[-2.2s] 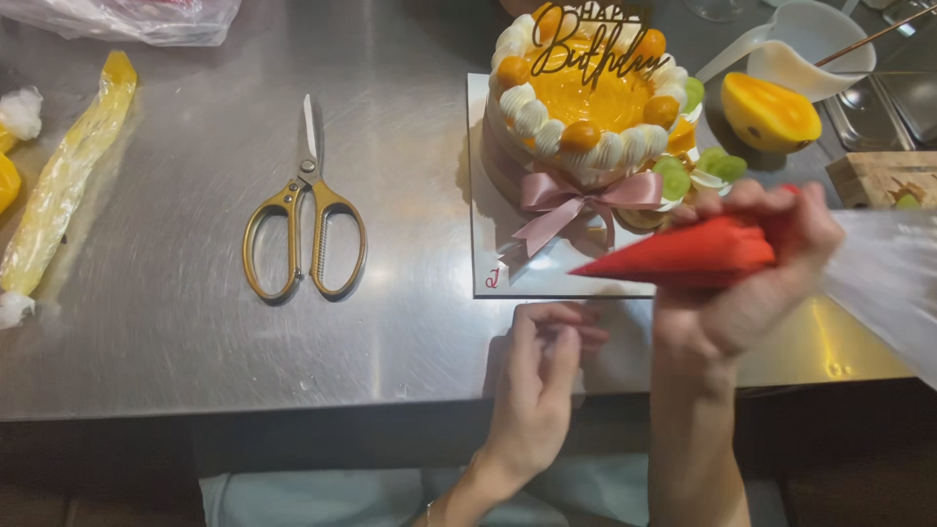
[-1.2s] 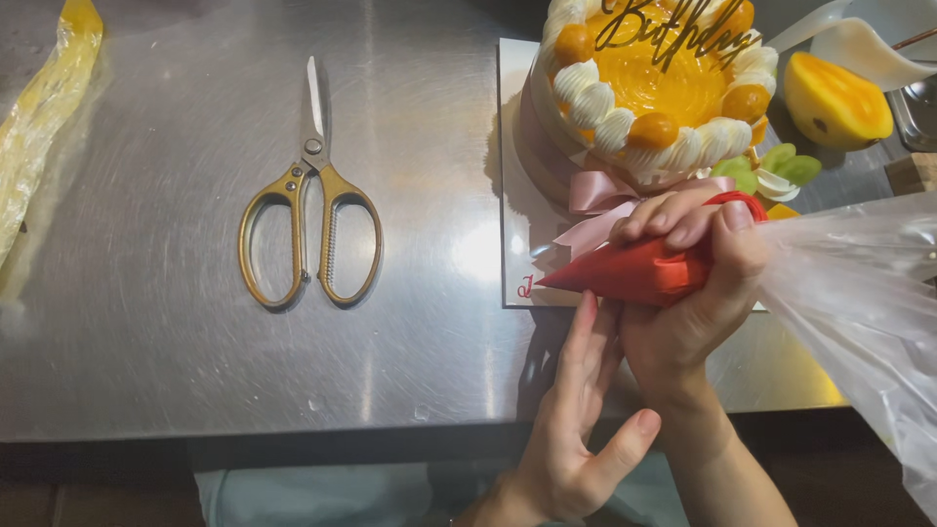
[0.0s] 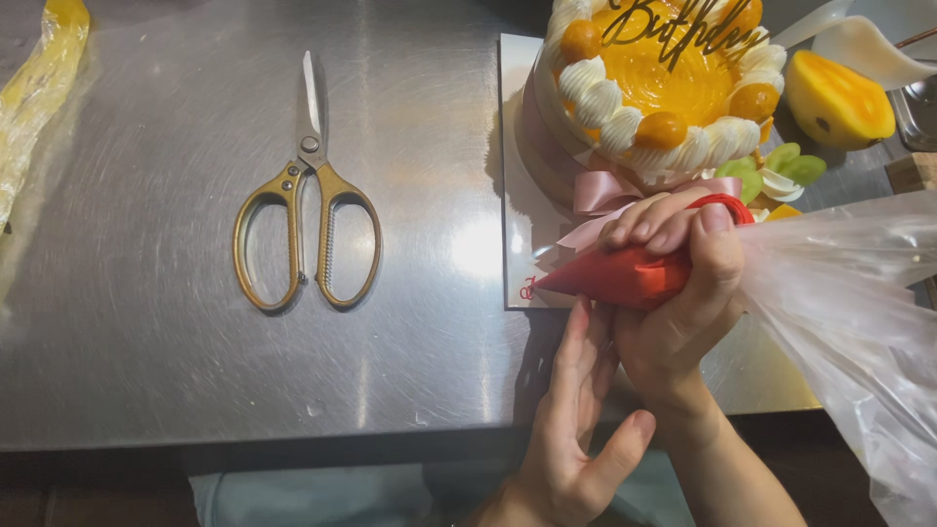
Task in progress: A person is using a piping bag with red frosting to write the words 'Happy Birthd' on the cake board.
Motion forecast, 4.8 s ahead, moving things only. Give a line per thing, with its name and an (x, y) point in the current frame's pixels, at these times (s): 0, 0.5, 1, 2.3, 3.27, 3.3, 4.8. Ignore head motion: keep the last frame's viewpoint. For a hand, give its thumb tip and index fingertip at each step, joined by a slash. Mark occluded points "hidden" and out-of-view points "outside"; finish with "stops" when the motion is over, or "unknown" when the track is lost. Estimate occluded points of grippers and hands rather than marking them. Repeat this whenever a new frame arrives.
right hand: (707, 218)/(665, 258) (713, 216)/(671, 257) (720, 215)/(676, 256) (732, 215)/(683, 251) (722, 215)/(679, 253) (722, 215)/(678, 253) (719, 218)/(671, 261)

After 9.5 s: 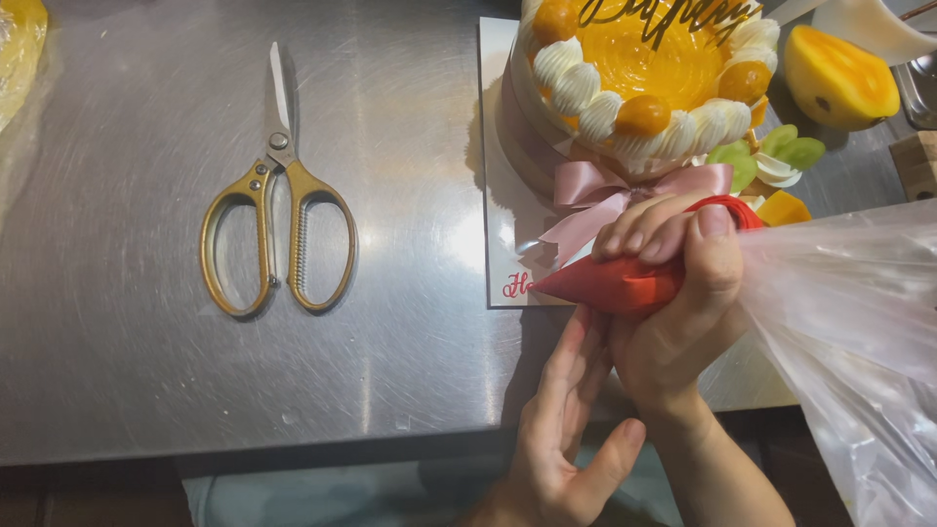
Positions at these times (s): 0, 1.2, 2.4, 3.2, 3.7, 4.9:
right hand: (706, 220)/(658, 267) (717, 220)/(666, 267) (724, 211)/(669, 253) (718, 215)/(666, 260) (717, 214)/(667, 262) (728, 208)/(676, 249)

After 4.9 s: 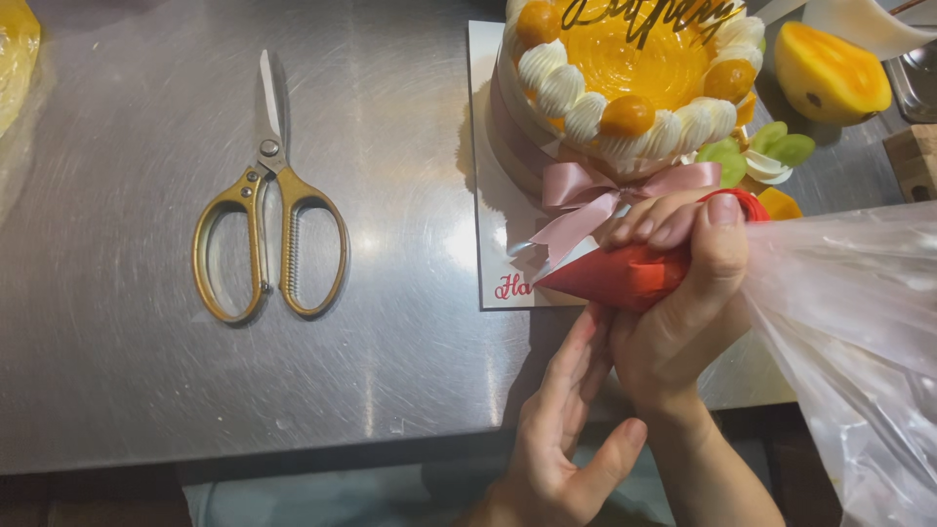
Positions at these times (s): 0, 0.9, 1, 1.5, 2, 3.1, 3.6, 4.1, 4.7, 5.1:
right hand: (719, 209)/(669, 250) (717, 212)/(666, 257) (717, 213)/(665, 259) (709, 212)/(660, 261) (707, 214)/(655, 263) (722, 212)/(673, 254) stops

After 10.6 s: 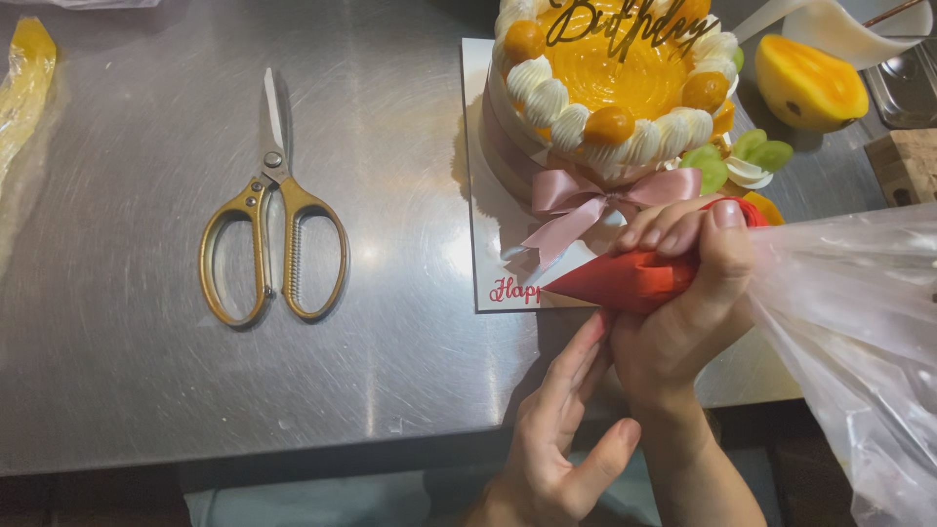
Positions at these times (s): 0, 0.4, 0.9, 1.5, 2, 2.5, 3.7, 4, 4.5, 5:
piping bag with red frosting: (665, 275) (666, 272) (665, 270) (669, 273) (665, 273) (661, 276) (789, 325) (807, 358) (773, 259) (671, 272)
left hand: (627, 428)/(600, 317) (629, 423)/(601, 315) (630, 421)/(602, 312) (629, 423)/(602, 315) (626, 422)/(601, 313) (626, 422)/(598, 317) (589, 397)/(576, 387) (618, 411)/(619, 401) (639, 445)/(639, 374) (636, 415)/(589, 296)
right hand: (723, 215)/(677, 259) (721, 210)/(678, 254) (723, 208)/(676, 251) (722, 209)/(681, 254) (721, 209)/(680, 254) (717, 210)/(670, 258) (920, 272)/(829, 311) (909, 276)/(853, 334) (867, 184)/(792, 231) (738, 218)/(687, 261)

